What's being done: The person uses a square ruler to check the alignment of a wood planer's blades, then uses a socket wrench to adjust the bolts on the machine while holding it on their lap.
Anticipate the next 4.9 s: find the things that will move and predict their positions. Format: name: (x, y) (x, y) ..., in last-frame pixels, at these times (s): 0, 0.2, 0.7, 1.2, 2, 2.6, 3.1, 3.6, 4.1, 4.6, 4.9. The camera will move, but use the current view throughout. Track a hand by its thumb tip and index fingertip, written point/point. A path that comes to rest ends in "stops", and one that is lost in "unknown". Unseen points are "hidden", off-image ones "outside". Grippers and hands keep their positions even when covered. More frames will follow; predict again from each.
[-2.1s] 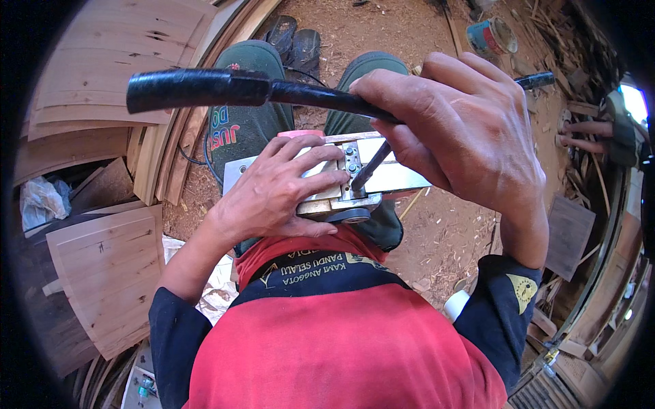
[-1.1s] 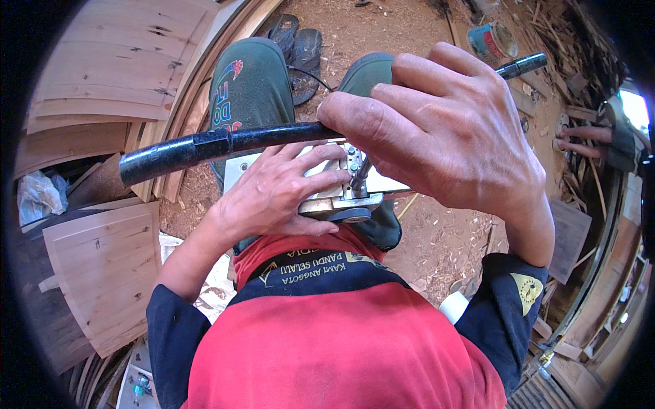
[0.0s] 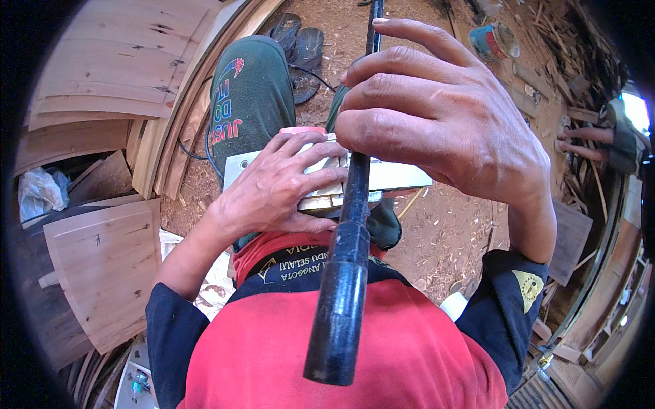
black T-handle socket wrench: (360, 158) (355, 155) (345, 147) (338, 140) (368, 77) (350, 90) (359, 93) (367, 93) (354, 88) (350, 73) (353, 71)
right hand: (376, 152)/(340, 127) (376, 150)/(340, 126) (371, 145)/(330, 121) (370, 144)/(327, 113) (387, 75)/(354, 55) (374, 100)/(343, 70) (380, 93)/(346, 73) (385, 92)/(348, 74) (373, 86)/(344, 67) (363, 85)/(342, 57) (361, 84)/(337, 55)

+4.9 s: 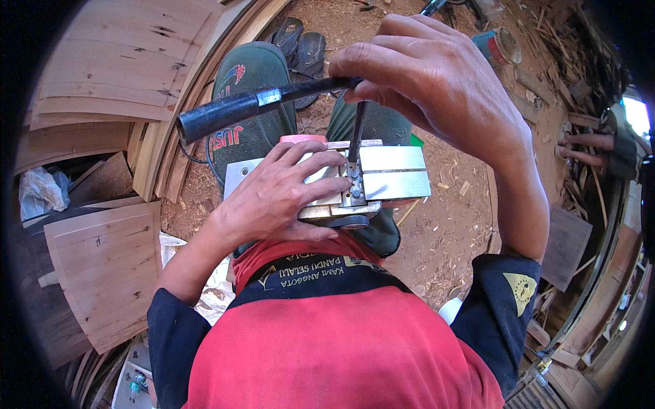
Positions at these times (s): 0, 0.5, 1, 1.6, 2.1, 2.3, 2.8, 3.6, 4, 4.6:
black T-handle socket wrench: (353, 83) (356, 78) (354, 75) (355, 73) (425, 52) (402, 90) (371, 141) (372, 149) (348, 112) (330, 88)
left hand: (327, 232)/(345, 184) (328, 232)/(347, 183) (327, 233)/(347, 184) (328, 232)/(348, 184) (332, 234)/(340, 174) (342, 235)/(345, 151) (343, 234)/(343, 144) stops
right hand: (361, 96)/(338, 67) (357, 94)/(337, 59) (358, 91)/(335, 58) (361, 89)/(346, 59) (397, 61)/(393, 30) (388, 91)/(377, 61) (366, 147)/(347, 119) (356, 161)/(338, 122) (340, 141)/(329, 94) (339, 115)/(354, 84)

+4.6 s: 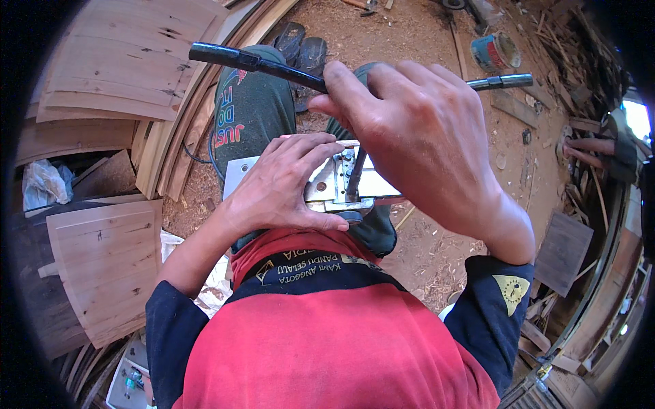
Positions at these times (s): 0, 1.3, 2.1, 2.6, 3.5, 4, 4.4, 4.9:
black T-handle socket wrench: (323, 86) (335, 72) (337, 100) (376, 118) (345, 86) (324, 67) (365, 79) (367, 153)
right hand: (332, 111)/(347, 82) (326, 106)/(336, 77) (330, 112)/(334, 88) (347, 127)/(343, 97) (343, 106)/(346, 82) (325, 90)/(340, 63) (355, 92)/(345, 69) (351, 147)/(347, 129)

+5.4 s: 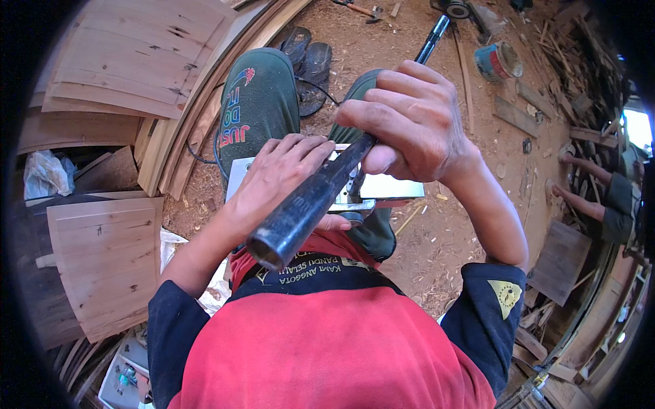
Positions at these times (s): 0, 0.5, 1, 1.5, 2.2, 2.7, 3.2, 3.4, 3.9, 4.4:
black T-handle socket wrench: (365, 142) (365, 139) (353, 114) (369, 101) (364, 109) (364, 103) (346, 75) (351, 81) (368, 132) (365, 137)
electric wood planer: (336, 189) (331, 184) (330, 182) (329, 185) (326, 185) (326, 183) (328, 183) (328, 180) (326, 182) (321, 185)
left hand: (341, 230)/(336, 151) (342, 232)/(327, 160) (346, 226)/(323, 154) (338, 229)/(319, 151) (346, 233)/(311, 158) (345, 230)/(314, 157) (343, 228)/(319, 155) (345, 225)/(317, 153) stops
right hand: (344, 179)/(360, 122) (324, 181)/(372, 124) (315, 134)/(369, 115) (333, 133)/(367, 92) (336, 143)/(354, 98) (335, 127)/(352, 96) (312, 92)/(357, 84) (319, 98)/(364, 87) (355, 170)/(360, 112) (346, 171)/(361, 120)

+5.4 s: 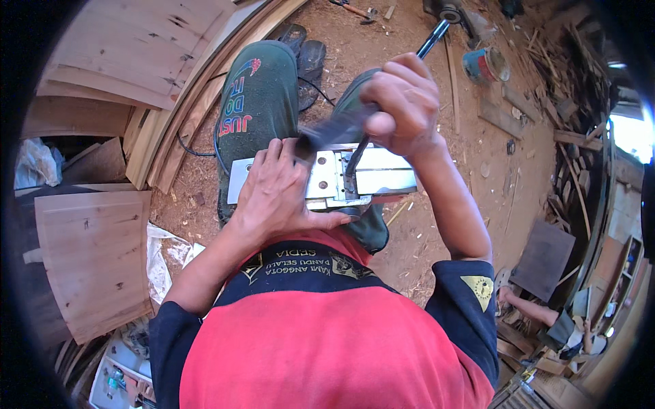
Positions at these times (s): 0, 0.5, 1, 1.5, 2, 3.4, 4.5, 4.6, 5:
black T-handle socket wrench: (370, 110) (364, 107) (370, 106) (375, 109) (391, 112) (367, 131) (353, 106) (351, 103) (373, 111)
left hand: (341, 218)/(313, 149) (338, 224)/(307, 154) (332, 222)/(304, 150) (332, 224)/(304, 153) (333, 230)/(310, 160) (337, 224)/(308, 154) (338, 224)/(310, 153) (338, 224)/(311, 152) (334, 216)/(307, 146)
right hand: (334, 124)/(371, 99) (342, 138)/(354, 97) (383, 129)/(342, 96) (370, 129)/(356, 100) (350, 96)/(361, 96) (336, 157)/(348, 114) (316, 126)/(362, 113) (319, 122)/(364, 112) (326, 120)/(359, 103)

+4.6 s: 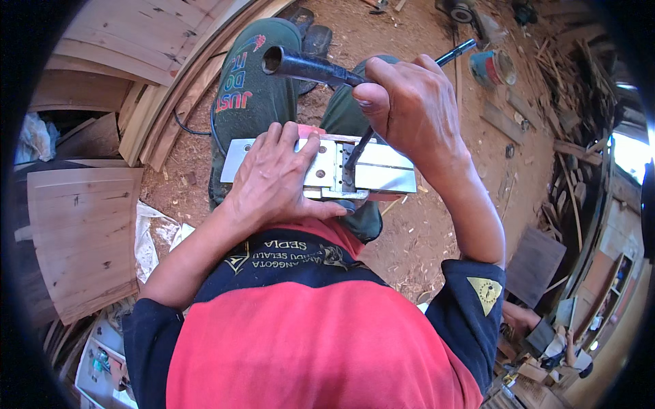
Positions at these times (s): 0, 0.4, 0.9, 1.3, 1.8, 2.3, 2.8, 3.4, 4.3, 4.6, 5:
black T-handle socket wrench: (365, 84) (388, 93) (372, 130) (404, 160) (402, 124) (431, 116) (400, 98) (410, 108) (471, 66) (480, 70) (390, 40)
left hand: (336, 211)/(314, 133) (333, 203)/(310, 127) (327, 202)/(307, 127) (331, 205)/(307, 131) (335, 211)/(308, 132) (334, 213)/(304, 136) (334, 213)/(303, 136) (335, 212)/(305, 134) (328, 215)/(317, 129) (302, 221)/(315, 125) (301, 220)/(314, 124)
right hand: (330, 99)/(377, 95) (337, 98)/(375, 84) (330, 134)/(365, 110) (372, 199)/(380, 131) (360, 114)/(380, 113) (380, 106)/(397, 95) (362, 93)/(371, 88) (363, 96)/(373, 95) (428, 43)/(442, 38) (469, 45)/(484, 39) (378, 43)/(382, 18)

